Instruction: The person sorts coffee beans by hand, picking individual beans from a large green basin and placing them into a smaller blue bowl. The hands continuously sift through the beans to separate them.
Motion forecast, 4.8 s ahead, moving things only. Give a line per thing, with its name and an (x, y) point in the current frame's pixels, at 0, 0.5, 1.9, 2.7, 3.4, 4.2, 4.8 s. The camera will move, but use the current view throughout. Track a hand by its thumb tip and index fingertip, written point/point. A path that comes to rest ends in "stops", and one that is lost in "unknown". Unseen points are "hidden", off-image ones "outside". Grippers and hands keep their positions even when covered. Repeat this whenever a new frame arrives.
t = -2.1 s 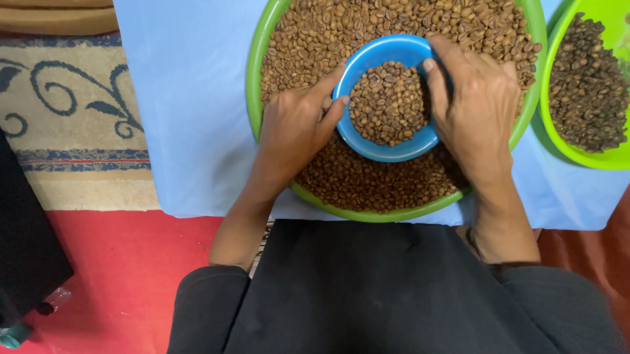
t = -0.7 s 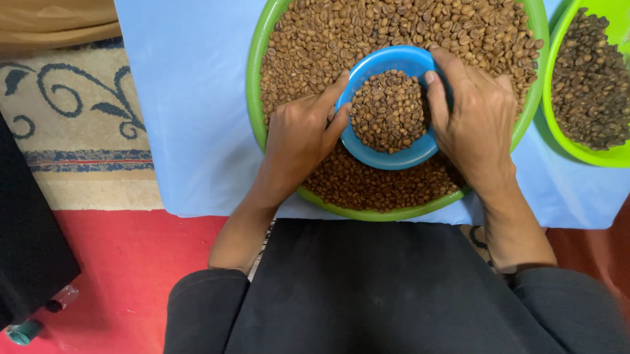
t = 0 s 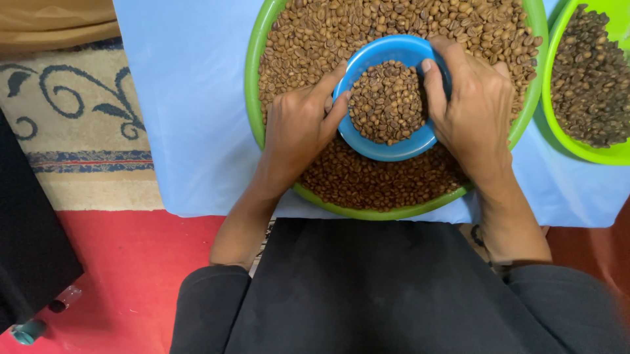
left hand: (346, 95)/(344, 66) (347, 88)/(346, 71) (316, 115)/(314, 109) (301, 136)/(297, 132) (298, 123)/(296, 120) (312, 110)/(309, 108) (314, 109)/(308, 109)
right hand: (429, 61)/(433, 48) (430, 60)/(433, 47) (405, 90)/(419, 76) (327, 120)/(329, 105) (317, 116)/(329, 106) (384, 109)/(392, 90) (398, 107)/(405, 90)

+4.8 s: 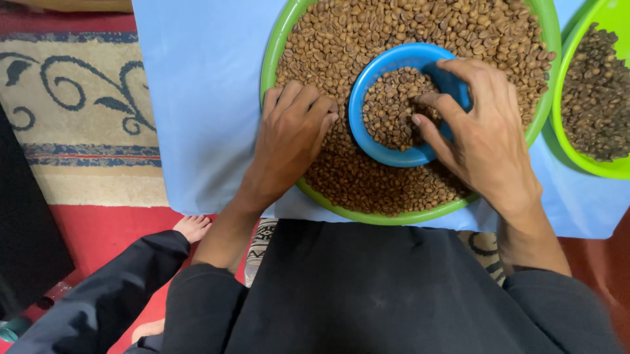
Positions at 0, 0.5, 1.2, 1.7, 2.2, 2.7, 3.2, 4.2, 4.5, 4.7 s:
left hand: (332, 113)/(328, 112) (389, 125)/(394, 108) (372, 173)/(358, 171) (370, 176)/(363, 169) (355, 173)/(346, 165) (351, 173)/(344, 168) (355, 166)/(350, 168) (323, 101)/(318, 94) (345, 112)/(340, 102) (389, 130)/(385, 126)
right hand: (418, 114)/(427, 98) (423, 130)/(430, 126) (408, 184)/(420, 187) (410, 179)/(409, 176) (398, 180)/(390, 174) (390, 182)/(383, 174) (384, 181)/(379, 170) (400, 124)/(402, 110) (403, 118)/(411, 106) (409, 107)/(415, 96)

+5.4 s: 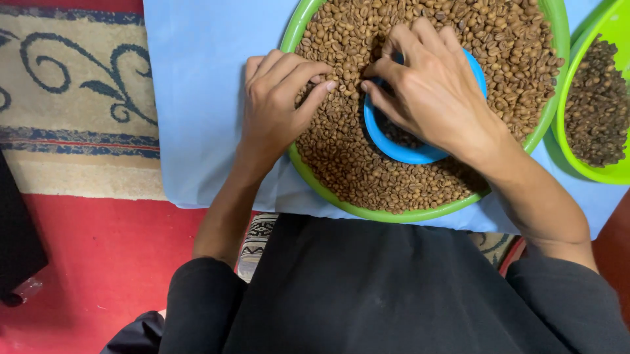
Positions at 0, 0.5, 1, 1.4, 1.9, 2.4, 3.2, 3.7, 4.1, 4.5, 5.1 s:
left hand: (334, 79)/(327, 76) (333, 78)/(328, 74) (332, 78)/(329, 74) (334, 78)/(328, 75) (335, 83)/(332, 76) (330, 85)/(325, 77) (313, 75)/(312, 67) (316, 71)/(317, 73) (310, 77)/(314, 77) (308, 83)/(314, 81) (294, 86)/(302, 83)
right hand: (363, 85)/(373, 67) (355, 83)/(389, 70) (358, 93)/(389, 78) (362, 88)/(385, 83) (390, 62)/(390, 44) (375, 57)/(369, 33) (367, 79)/(363, 58) (342, 72)/(337, 51) (331, 70)/(337, 61) (334, 70)/(337, 63) (319, 75)/(324, 66)

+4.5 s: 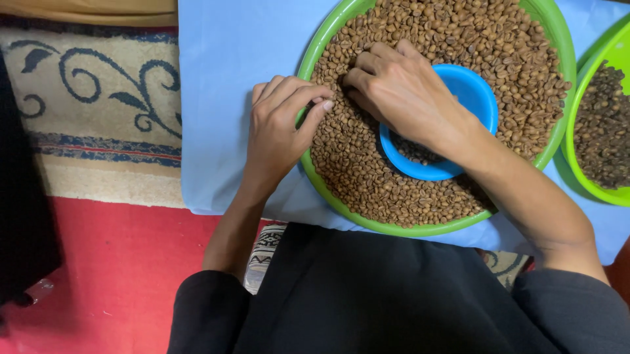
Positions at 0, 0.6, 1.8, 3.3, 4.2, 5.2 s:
left hand: (327, 99)/(332, 98) (313, 102)/(320, 99) (420, 107)/(419, 90) (401, 60)/(413, 51) (438, 29)/(436, 30) (398, 132)/(393, 110)
right hand: (350, 88)/(353, 82) (336, 93)/(341, 84) (504, 129)/(505, 110) (456, 48)/(462, 33) (517, 84)/(519, 74) (458, 140)/(461, 112)

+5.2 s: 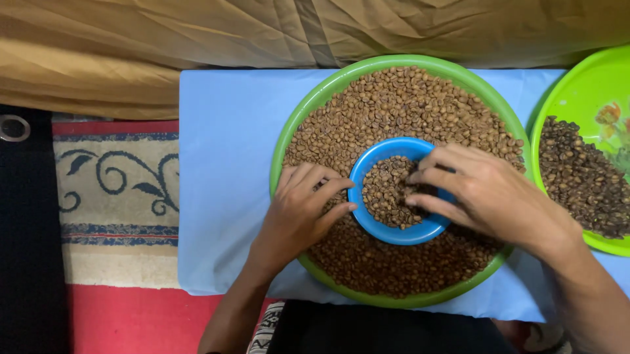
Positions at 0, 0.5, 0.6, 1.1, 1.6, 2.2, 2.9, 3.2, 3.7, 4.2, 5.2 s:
left hand: (357, 206)/(349, 187) (337, 198)/(336, 184) (340, 195)/(339, 182) (340, 175)/(337, 165) (363, 141)/(360, 123) (367, 147)/(368, 129) (334, 162)/(335, 149) (320, 152)/(316, 142) (303, 163)/(305, 151) (291, 164)/(295, 153) (304, 151)/(299, 155)
right hand: (411, 209)/(410, 183) (475, 193)/(474, 177) (469, 192)/(470, 178) (517, 180)/(511, 165) (515, 129)/(505, 118) (504, 139)/(498, 121) (427, 198)/(428, 186) (417, 167)/(413, 157) (357, 143)/(366, 137) (333, 129)/(332, 124) (394, 190)/(392, 173)

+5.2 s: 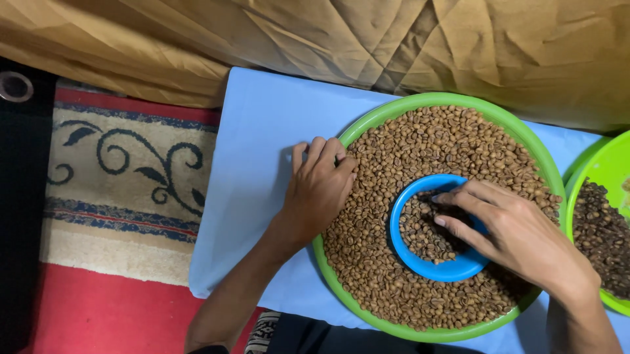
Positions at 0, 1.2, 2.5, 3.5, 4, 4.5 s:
left hand: (350, 171)/(346, 174) (352, 175)/(347, 175) (423, 232)/(421, 220) (351, 197)/(344, 181) (357, 194)/(353, 183) (365, 174)/(370, 176)
right hand: (443, 226)/(438, 208) (463, 232)/(458, 212) (473, 227)/(466, 205) (384, 173)/(382, 154) (426, 222)/(424, 208) (451, 230)/(440, 211)

